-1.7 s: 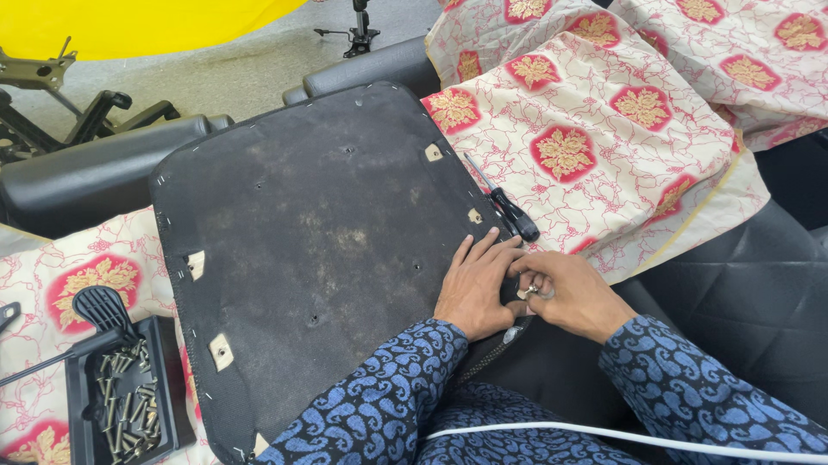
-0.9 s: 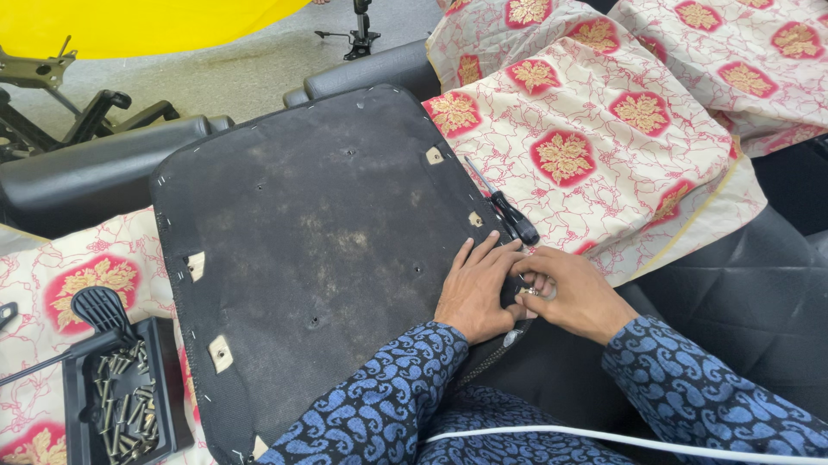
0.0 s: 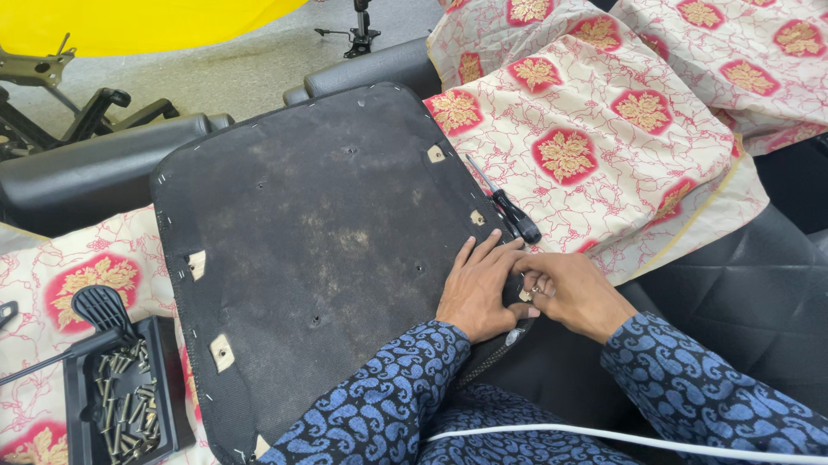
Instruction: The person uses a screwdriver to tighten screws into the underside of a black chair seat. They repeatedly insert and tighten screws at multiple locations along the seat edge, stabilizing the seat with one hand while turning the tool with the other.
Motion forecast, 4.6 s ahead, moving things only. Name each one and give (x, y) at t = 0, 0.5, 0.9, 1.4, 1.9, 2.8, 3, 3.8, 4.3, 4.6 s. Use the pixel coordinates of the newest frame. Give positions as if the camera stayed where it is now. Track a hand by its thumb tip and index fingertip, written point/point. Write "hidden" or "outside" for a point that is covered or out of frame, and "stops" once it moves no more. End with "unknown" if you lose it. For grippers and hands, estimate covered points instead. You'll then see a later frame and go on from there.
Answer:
short metal screw: (534, 289) (534, 289) (534, 290) (536, 291) (536, 291) (534, 292) (538, 294) (504, 273) (264, 299) (136, 382)
left hand: (534, 317)/(529, 255) (533, 317)/(528, 255) (530, 315)/(530, 255) (534, 318)/(528, 256) (534, 318)/(527, 256) (533, 319)/(528, 255) (533, 319)/(529, 257) (526, 293)/(506, 257) (269, 306)/(278, 302) (138, 375)/(146, 371)
right hand: (539, 293)/(519, 269) (536, 295)/(519, 270) (529, 301)/(516, 275) (542, 289)/(513, 268) (533, 289)/(516, 268) (531, 293)/(519, 273) (540, 301)/(516, 272) (506, 263)/(507, 246) (336, 288)/(338, 284) (328, 308)/(329, 305)

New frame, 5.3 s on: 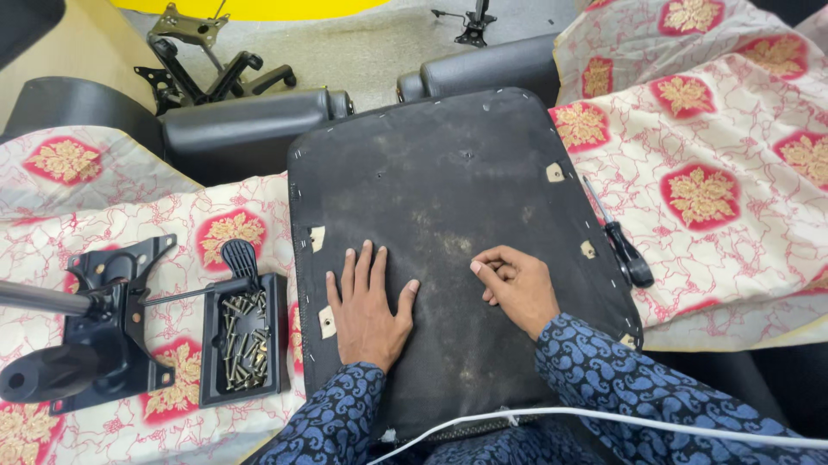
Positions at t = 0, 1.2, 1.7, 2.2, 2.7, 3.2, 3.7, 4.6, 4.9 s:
left hand: (411, 285)/(379, 251) (409, 282)/(378, 249) (423, 288)/(391, 251) (432, 297)/(397, 254) (428, 299)/(394, 255) (379, 300)/(351, 270) (269, 350)/(209, 341) (247, 323)/(233, 327) (272, 328)/(267, 325)
right hand: (475, 266)/(476, 264) (476, 260)/(476, 263) (483, 248)/(485, 258) (480, 257)/(485, 268) (476, 260)/(481, 269) (406, 265)/(408, 262) (275, 315)/(262, 304) (325, 294)/(317, 283) (337, 285)/(331, 274)

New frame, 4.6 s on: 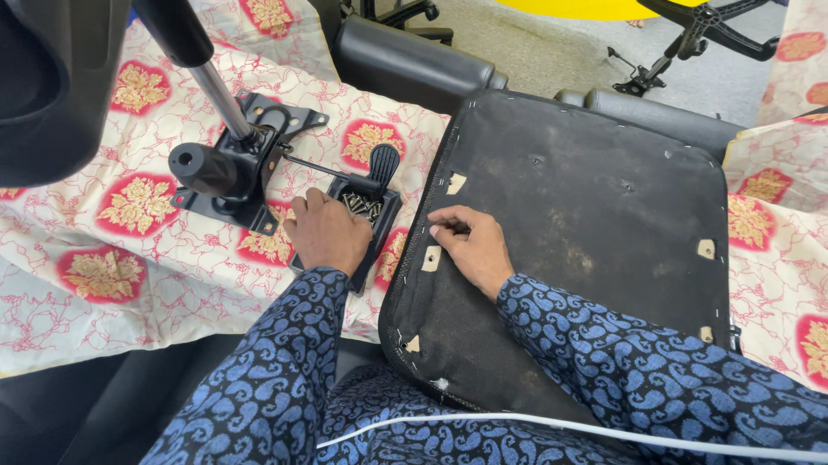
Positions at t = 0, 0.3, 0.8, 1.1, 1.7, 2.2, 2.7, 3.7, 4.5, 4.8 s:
brass-colored metal screw: hidden hidden hidden hidden (467, 178) (458, 178) (457, 181) (458, 179) (448, 174) (447, 174)
left hand: (351, 218)/(336, 216) (364, 235)/(360, 230) (370, 223)/(350, 216) (383, 219)/(368, 218) (453, 186)/(440, 164) (445, 184)/(444, 169) (449, 184)/(450, 176) (458, 182)/(449, 179) stops
right hand: (436, 231)/(432, 218) (449, 229)/(446, 217) (455, 234)/(448, 224) (452, 231)/(449, 222) (481, 182)/(476, 176) (473, 179)/(466, 175) (463, 172)/(460, 171) (466, 172)/(463, 173) (737, 325)/(760, 321) (728, 350)/(747, 353)

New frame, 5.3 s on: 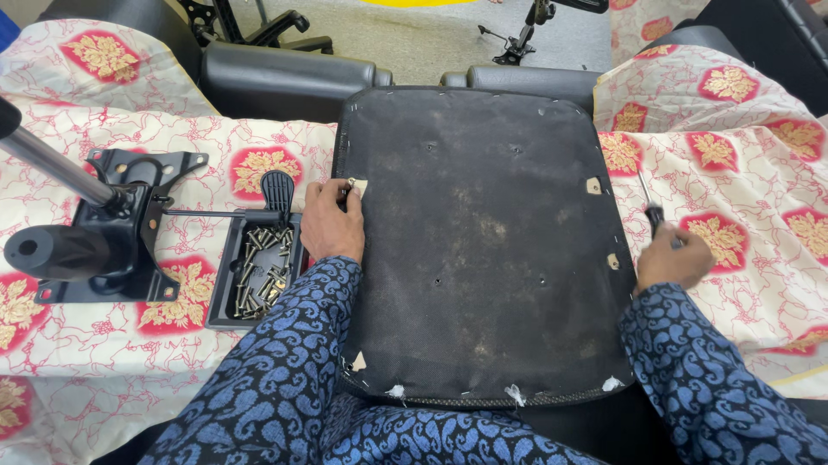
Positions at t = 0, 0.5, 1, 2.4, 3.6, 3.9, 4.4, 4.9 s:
black-handled screwdriver: (655, 217) (410, 153) (377, 131) (343, 127) (340, 125) (341, 126) (342, 129) (345, 120)
right hand: (667, 218)/(674, 229) (414, 129)/(438, 78) (373, 106)/(392, 53) (322, 105)/(321, 47) (328, 102)/(321, 35) (325, 98)/(318, 34) (327, 102)/(321, 50) (332, 79)/(327, 23)

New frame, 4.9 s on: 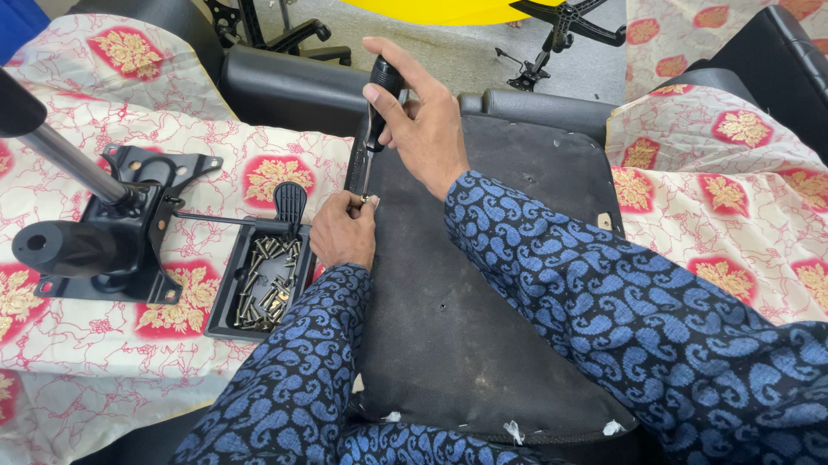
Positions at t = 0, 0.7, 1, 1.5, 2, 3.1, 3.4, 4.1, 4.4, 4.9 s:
left hand: (374, 201)/(359, 214) (367, 205)/(362, 205) (369, 203)/(362, 203) (373, 205)/(365, 201) (371, 205)/(364, 201) (374, 204)/(365, 200) (374, 204)/(364, 199) stops
right hand: (366, 94)/(368, 39) (370, 113)/(376, 62) (369, 114)/(372, 60) (368, 112)/(366, 62) (369, 110)/(364, 64) (363, 101)/(361, 63) (376, 104)/(370, 58) (371, 95)/(367, 60) (372, 99)/(370, 60) (376, 99)/(375, 62)

